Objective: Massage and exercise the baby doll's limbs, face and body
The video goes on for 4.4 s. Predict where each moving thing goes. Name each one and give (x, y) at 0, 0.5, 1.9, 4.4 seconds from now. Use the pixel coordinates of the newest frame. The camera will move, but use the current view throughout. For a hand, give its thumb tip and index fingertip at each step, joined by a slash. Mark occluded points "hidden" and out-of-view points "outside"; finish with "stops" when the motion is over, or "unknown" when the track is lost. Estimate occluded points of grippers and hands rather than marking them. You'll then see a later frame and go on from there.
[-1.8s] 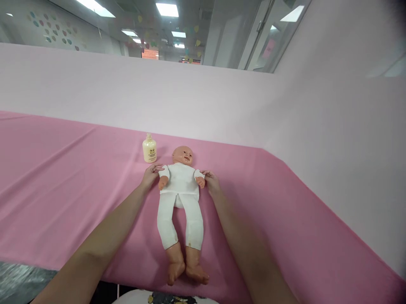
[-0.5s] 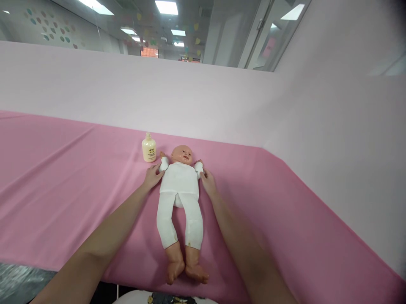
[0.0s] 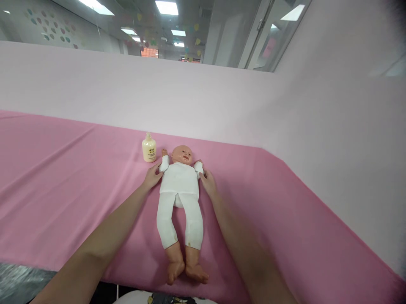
right hand: (199, 173)/(199, 168) (201, 174)/(205, 176) (200, 173)/(201, 168) (201, 173)/(200, 171)

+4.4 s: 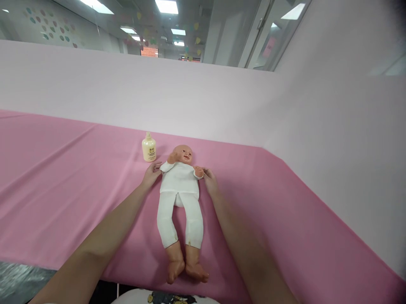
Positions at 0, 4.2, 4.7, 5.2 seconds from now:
left hand: (163, 170)/(161, 163) (144, 159)/(147, 159) unknown
right hand: (201, 172)/(200, 170) (211, 238)/(187, 238) (227, 249)/(193, 237) (222, 213)/(201, 218)

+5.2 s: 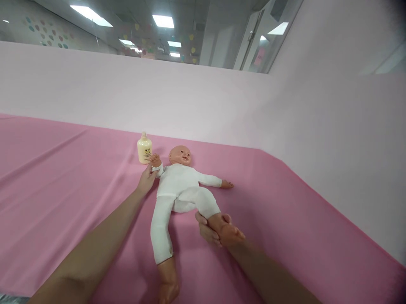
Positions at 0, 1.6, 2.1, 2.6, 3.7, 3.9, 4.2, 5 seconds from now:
right hand: (226, 218)/(203, 225) (232, 276)/(183, 268) (235, 260)/(200, 256) unknown

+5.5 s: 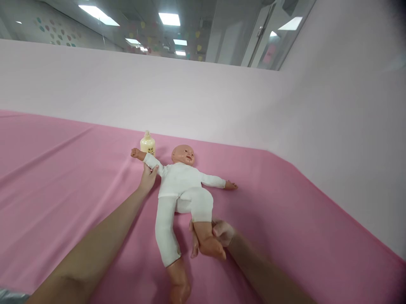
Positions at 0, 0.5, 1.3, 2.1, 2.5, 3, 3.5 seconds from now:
left hand: (158, 164)/(154, 159) (151, 161)/(147, 157) (168, 176)/(176, 170) (167, 172)/(169, 163) (149, 162)/(146, 160) (145, 160)/(148, 158) (152, 160)/(154, 159)
right hand: (215, 233)/(190, 231) (221, 240)/(197, 241) (205, 200)/(199, 208) (206, 210)/(191, 213) (220, 259)/(190, 245) (224, 259)/(195, 253) (215, 208)/(196, 216)

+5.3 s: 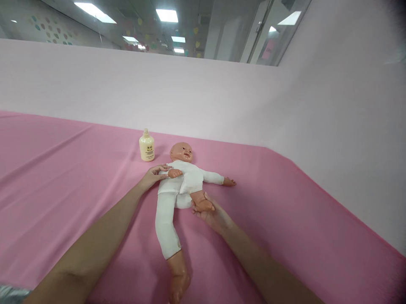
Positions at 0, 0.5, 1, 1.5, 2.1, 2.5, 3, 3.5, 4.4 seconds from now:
left hand: (169, 175)/(167, 172) (170, 175)/(166, 172) (161, 164)/(159, 163) (152, 159)/(150, 161) (169, 174)/(165, 173) (169, 174)/(164, 173) (159, 162)/(159, 163) (160, 163)/(158, 166) (163, 167)/(159, 169)
right hand: (203, 192)/(194, 197) (204, 193)/(195, 198) (214, 246)/(184, 235) (220, 256)/(190, 240) (206, 196)/(200, 202) (201, 196)/(196, 201) (210, 235)/(184, 224) (217, 260)/(186, 248) (207, 215)/(190, 218)

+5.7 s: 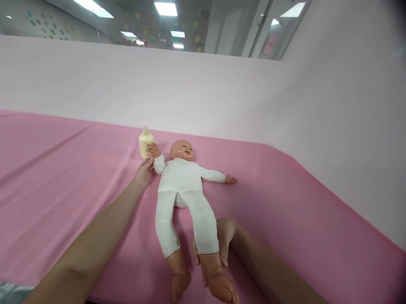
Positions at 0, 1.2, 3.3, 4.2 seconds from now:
left hand: (154, 157)/(155, 157) (155, 158)/(153, 157) (169, 168)/(170, 163) (154, 158)/(157, 157)
right hand: (238, 276)/(195, 261) (219, 259)/(186, 240) (205, 194)/(194, 201) (212, 216)/(194, 218)

